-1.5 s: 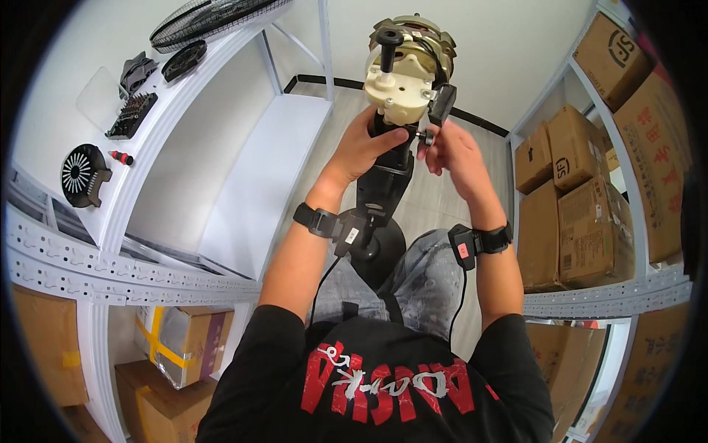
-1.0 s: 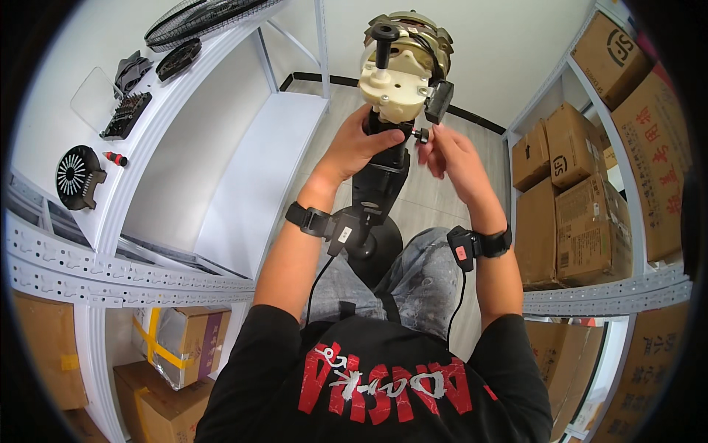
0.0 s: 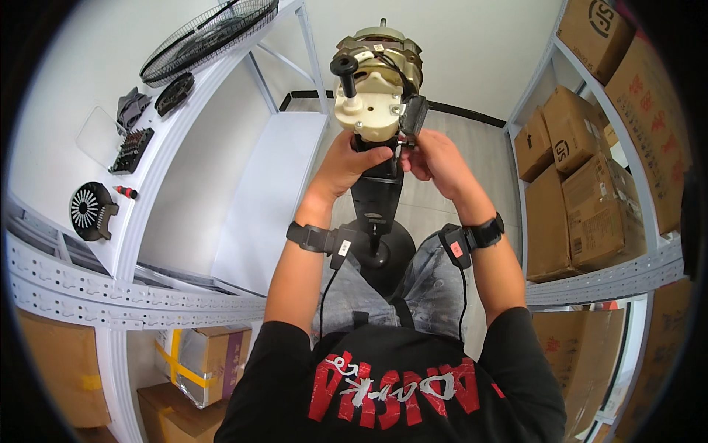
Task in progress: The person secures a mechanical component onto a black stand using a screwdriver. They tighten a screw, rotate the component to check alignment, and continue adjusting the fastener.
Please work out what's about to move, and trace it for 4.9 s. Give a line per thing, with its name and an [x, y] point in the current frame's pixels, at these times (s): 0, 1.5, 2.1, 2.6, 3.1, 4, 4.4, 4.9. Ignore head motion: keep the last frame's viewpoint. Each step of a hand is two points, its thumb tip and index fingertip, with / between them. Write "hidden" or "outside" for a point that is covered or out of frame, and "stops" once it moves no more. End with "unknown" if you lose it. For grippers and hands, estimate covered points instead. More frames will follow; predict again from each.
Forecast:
black pedestal fan stand with exposed motor: [376, 162] [375, 164] [380, 163] [385, 151] [384, 147] [383, 151] [384, 156] [382, 159]
right hand: [407, 130]/[404, 142] [407, 134]/[402, 129] [406, 136]/[402, 130] [412, 136]/[410, 132] [419, 132]/[414, 138] [415, 146]/[413, 133] [414, 147]/[419, 130] [412, 146]/[416, 135]

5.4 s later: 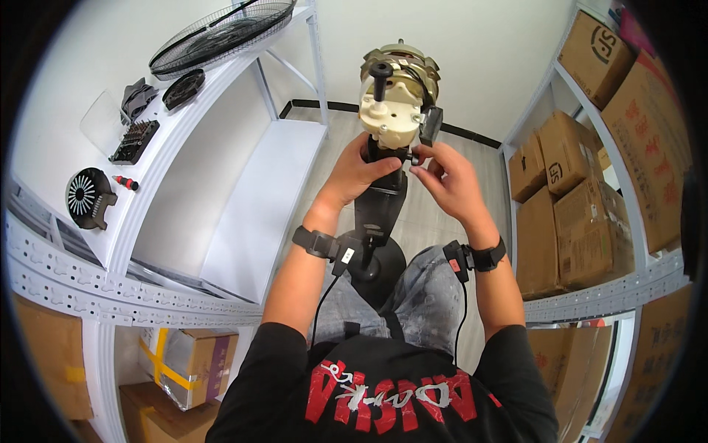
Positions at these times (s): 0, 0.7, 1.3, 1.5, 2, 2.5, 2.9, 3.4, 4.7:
right hand: [415, 164]/[418, 155] [410, 154]/[403, 169] [418, 147]/[410, 162] [413, 165]/[416, 154] [414, 166]/[416, 154] [414, 170]/[417, 156] [413, 156]/[410, 163] [416, 153]/[412, 157] [412, 157]/[413, 162]

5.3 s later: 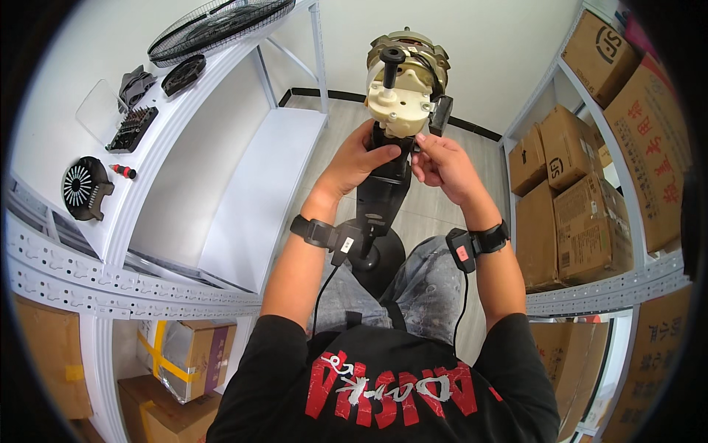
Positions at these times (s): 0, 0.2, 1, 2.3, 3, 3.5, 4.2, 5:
black pedestal fan stand with exposed motor: [388, 162] [390, 163] [390, 160] [393, 155] [394, 160] [392, 160] [397, 155] [400, 150]
small black knob screw: [417, 146] [419, 146] [417, 147] [420, 147] [425, 147] [422, 146] [428, 146] [433, 145]
right hand: [411, 150]/[413, 156] [422, 148]/[424, 142] [418, 138]/[418, 153] [421, 141]/[421, 156] [428, 137]/[424, 153] [424, 137]/[424, 155] [428, 145]/[426, 146] [433, 133]/[427, 153]

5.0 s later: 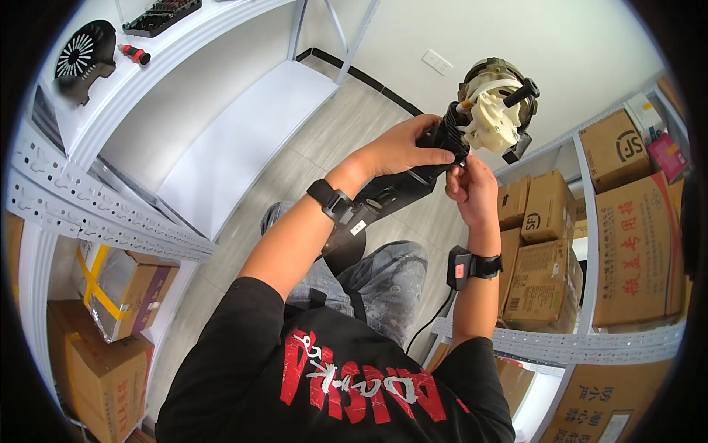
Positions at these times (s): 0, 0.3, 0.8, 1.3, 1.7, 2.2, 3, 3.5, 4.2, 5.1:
black pedestal fan stand with exposed motor: [436, 154] [437, 153] [437, 153] [438, 154] [434, 157] [430, 160] [423, 157] [405, 147] [410, 136] [404, 145]
small black knob screw: [461, 162] [463, 165] [462, 164] [464, 165] [461, 161] [466, 164] [471, 160] [460, 142] stops
left hand: [452, 159]/[449, 130] [452, 160]/[451, 128] [451, 161]/[450, 130] [450, 160]/[449, 130] [448, 159]/[448, 129] [444, 158]/[443, 127] [437, 153]/[437, 125] [388, 200]/[378, 145] [380, 196]/[388, 145] [384, 189]/[400, 155]
right hand: [469, 152]/[456, 167] [462, 165]/[466, 158] [463, 164]/[465, 156] [465, 164]/[466, 156] [467, 155]/[454, 168] [445, 170]/[457, 155] [454, 152]/[445, 170] [402, 184]/[398, 146] [393, 158]/[412, 134] [385, 172]/[420, 140]

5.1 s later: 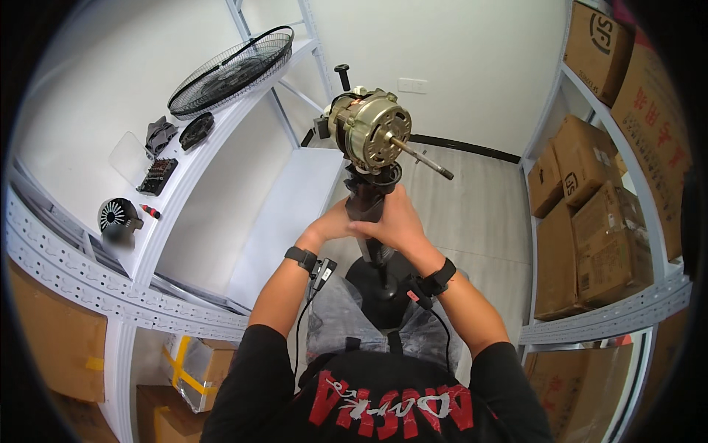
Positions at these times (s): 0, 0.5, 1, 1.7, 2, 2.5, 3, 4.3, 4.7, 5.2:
black pedestal fan stand with exposed motor: [370, 193] [373, 192] [375, 190] [381, 188] [382, 189] [383, 183] [389, 182] [386, 185] [389, 190] [375, 188]
left hand: [370, 237]/[378, 201] [375, 230]/[362, 192] [371, 226]/[365, 189] [375, 222]/[371, 186] [376, 221]/[369, 186] [384, 218]/[368, 192] [376, 233]/[362, 192] [377, 221]/[381, 184] [391, 224]/[368, 187] [366, 141]/[354, 79]
right hand: [359, 225]/[377, 182] [373, 221]/[373, 183] [365, 218]/[384, 182] [368, 215]/[385, 186] [369, 216]/[388, 183] [369, 216]/[386, 186] [375, 222]/[385, 183] [366, 220]/[390, 194] [388, 223]/[389, 195] [387, 222]/[389, 189]

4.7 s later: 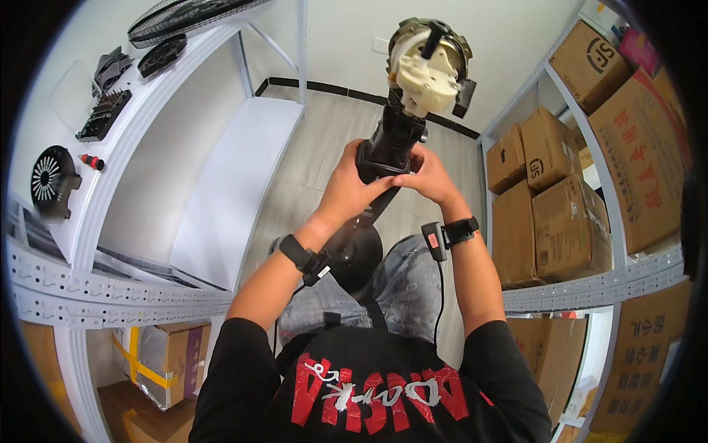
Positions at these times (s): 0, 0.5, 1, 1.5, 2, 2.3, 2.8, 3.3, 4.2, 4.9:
left hand: [394, 180]/[364, 138] [427, 83]/[408, 16] [444, 57]/[404, 26] [412, 34]/[399, 16] [434, 53]/[405, 26] [431, 80]/[388, 17] [435, 90]/[398, 24] [432, 138]/[410, 26] [420, 186]/[388, 34] [379, 144]/[353, 30]
right hand: [389, 180]/[387, 149] [388, 178]/[386, 143] [385, 177]/[385, 145] [382, 174]/[385, 137] [382, 175]/[387, 138] [383, 178]/[386, 142] [382, 186]/[385, 152] [380, 187]/[384, 155] [388, 212]/[388, 187] [382, 205]/[376, 173]

